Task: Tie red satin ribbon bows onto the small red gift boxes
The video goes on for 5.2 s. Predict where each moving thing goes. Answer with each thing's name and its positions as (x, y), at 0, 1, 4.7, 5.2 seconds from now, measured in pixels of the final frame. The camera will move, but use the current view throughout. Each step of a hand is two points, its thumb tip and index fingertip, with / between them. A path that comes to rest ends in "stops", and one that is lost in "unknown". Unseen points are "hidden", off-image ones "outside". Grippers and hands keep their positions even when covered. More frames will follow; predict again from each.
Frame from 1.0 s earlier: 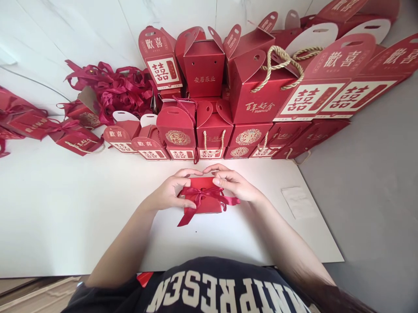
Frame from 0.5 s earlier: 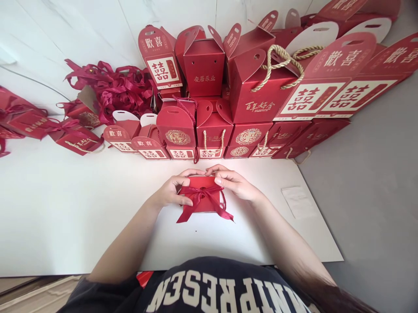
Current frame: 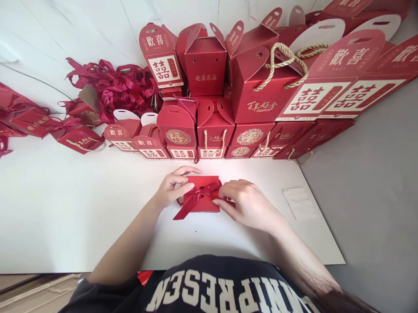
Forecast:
small red gift box with cord handles: (121, 135) (121, 135) (185, 184) (243, 172)
left hand: (193, 185)/(183, 198) (201, 201)/(203, 190) (176, 201)/(183, 199) (225, 186)/(231, 189)
right hand: (215, 205)/(226, 205) (238, 195)/(245, 204) unknown

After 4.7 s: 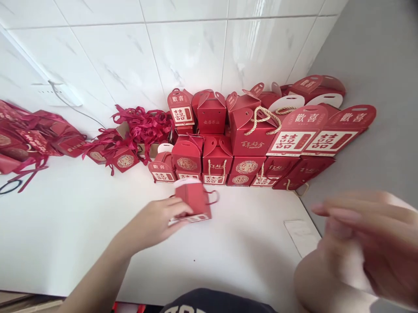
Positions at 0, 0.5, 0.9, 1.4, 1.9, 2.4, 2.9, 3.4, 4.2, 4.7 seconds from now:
small red gift box with cord handles: (191, 203) (242, 196) (238, 196) (226, 199) (228, 199) (231, 202) (229, 203) (227, 205) (208, 206) (209, 208)
left hand: (182, 219)/(188, 217) (226, 208)/(232, 212) (231, 217)/(239, 208) (210, 214)/(216, 210) (214, 212)/(223, 216) (217, 219)/(228, 214) (224, 223)/(235, 205) (217, 201)/(222, 185) (189, 192)/(187, 195) (156, 118)/(159, 116)

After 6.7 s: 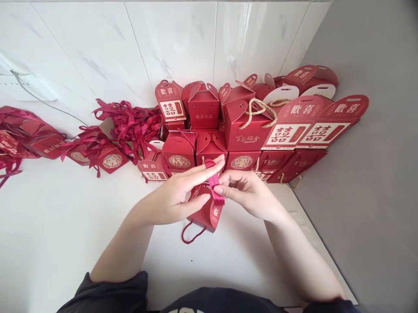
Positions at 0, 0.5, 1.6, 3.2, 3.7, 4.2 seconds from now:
red satin ribbon: (216, 187) (230, 187) (231, 187) (215, 223) (221, 199) (231, 208)
left hand: (206, 193)/(222, 160) (180, 163)/(183, 162) (228, 193)/(229, 196) unknown
right hand: (217, 189)/(217, 191) (267, 207)/(267, 212) (251, 196)/(246, 184) (279, 178)/(277, 183) (225, 198)/(221, 200) (235, 206)/(249, 224)

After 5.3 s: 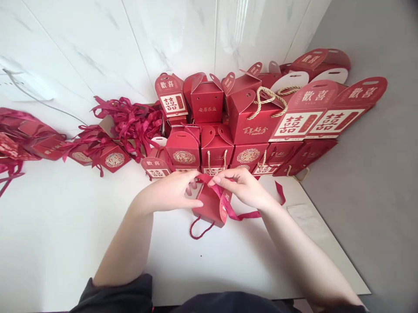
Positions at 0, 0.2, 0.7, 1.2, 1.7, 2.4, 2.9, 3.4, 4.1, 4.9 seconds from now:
red satin ribbon: (225, 200) (224, 203) (223, 202) (197, 187) (212, 194) (213, 191) (226, 175) (224, 145) (222, 154) (229, 156)
left hand: (203, 201)/(202, 183) (194, 194)/(201, 180) (193, 194)/(199, 189) (146, 170)/(140, 178) (197, 194)/(198, 183) (200, 188)/(188, 200) (202, 180)/(213, 174) (217, 130)/(212, 120) (237, 114)/(232, 109) (231, 206)/(230, 180)
right hand: (215, 179)/(210, 189) (208, 178)/(207, 193) (203, 182)/(201, 194) (225, 178)/(220, 182) (225, 202)/(237, 210) (230, 179)/(243, 184) (234, 146)/(242, 133) (234, 128)/(251, 91) (233, 134)/(235, 118) (241, 130)/(241, 135)

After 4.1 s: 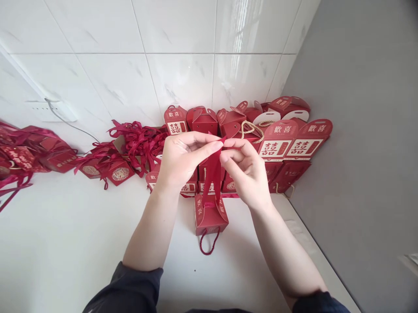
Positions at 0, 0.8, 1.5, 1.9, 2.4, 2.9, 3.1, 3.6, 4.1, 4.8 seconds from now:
small red gift box with cord handles: (211, 215) (213, 217) (212, 214) (212, 214) (212, 214) (212, 214) (215, 218) (217, 222) stops
red satin ribbon: (214, 170) (220, 171) (221, 173) (221, 173) (223, 173) (223, 176) (226, 174) (225, 177) stops
left hand: (223, 144)/(221, 141) (225, 217)/(225, 194) (225, 193)/(232, 183) (234, 152)/(237, 164) (236, 154)/(236, 167) (233, 161)/(234, 168) (221, 212)/(231, 196) (214, 226)/(220, 207) (217, 219)/(219, 217) (220, 221)/(222, 219)
right hand: (221, 156)/(223, 146) (228, 153)/(229, 156) (231, 155)/(234, 160) (250, 138)/(239, 150) (235, 132)/(237, 148) (234, 150)/(235, 160) (237, 150)/(238, 163) (235, 151)/(237, 166) (236, 153)/(240, 167) (240, 154)/(241, 168)

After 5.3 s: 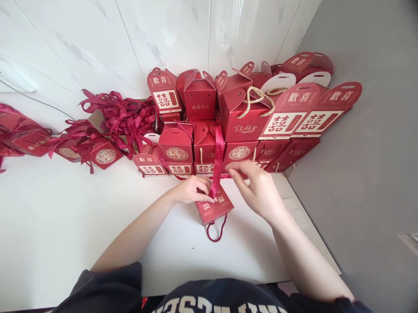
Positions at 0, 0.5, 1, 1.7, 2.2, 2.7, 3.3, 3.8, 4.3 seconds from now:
small red gift box with cord handles: (214, 205) (212, 207) (214, 206) (220, 200) (216, 206) (212, 207) (208, 208) stops
red satin ribbon: (217, 167) (212, 186) (218, 187) (208, 199) (204, 199) (206, 194) (210, 196) (207, 199) (208, 199)
left hand: (215, 204)/(213, 204) (215, 204)/(217, 202) (216, 203)/(210, 205) (216, 194)/(197, 195) (218, 196)/(200, 198) (215, 201)/(206, 201) (209, 204)/(205, 206) (206, 200)/(210, 201) (208, 205)/(212, 204)
right hand: (230, 173)/(226, 170) (215, 192)/(212, 188) (229, 187)/(231, 192) (194, 217)/(185, 218) (166, 221)/(167, 228) (206, 186)/(206, 188) (213, 195)/(219, 193) (217, 216)/(211, 218) (216, 221)/(214, 222)

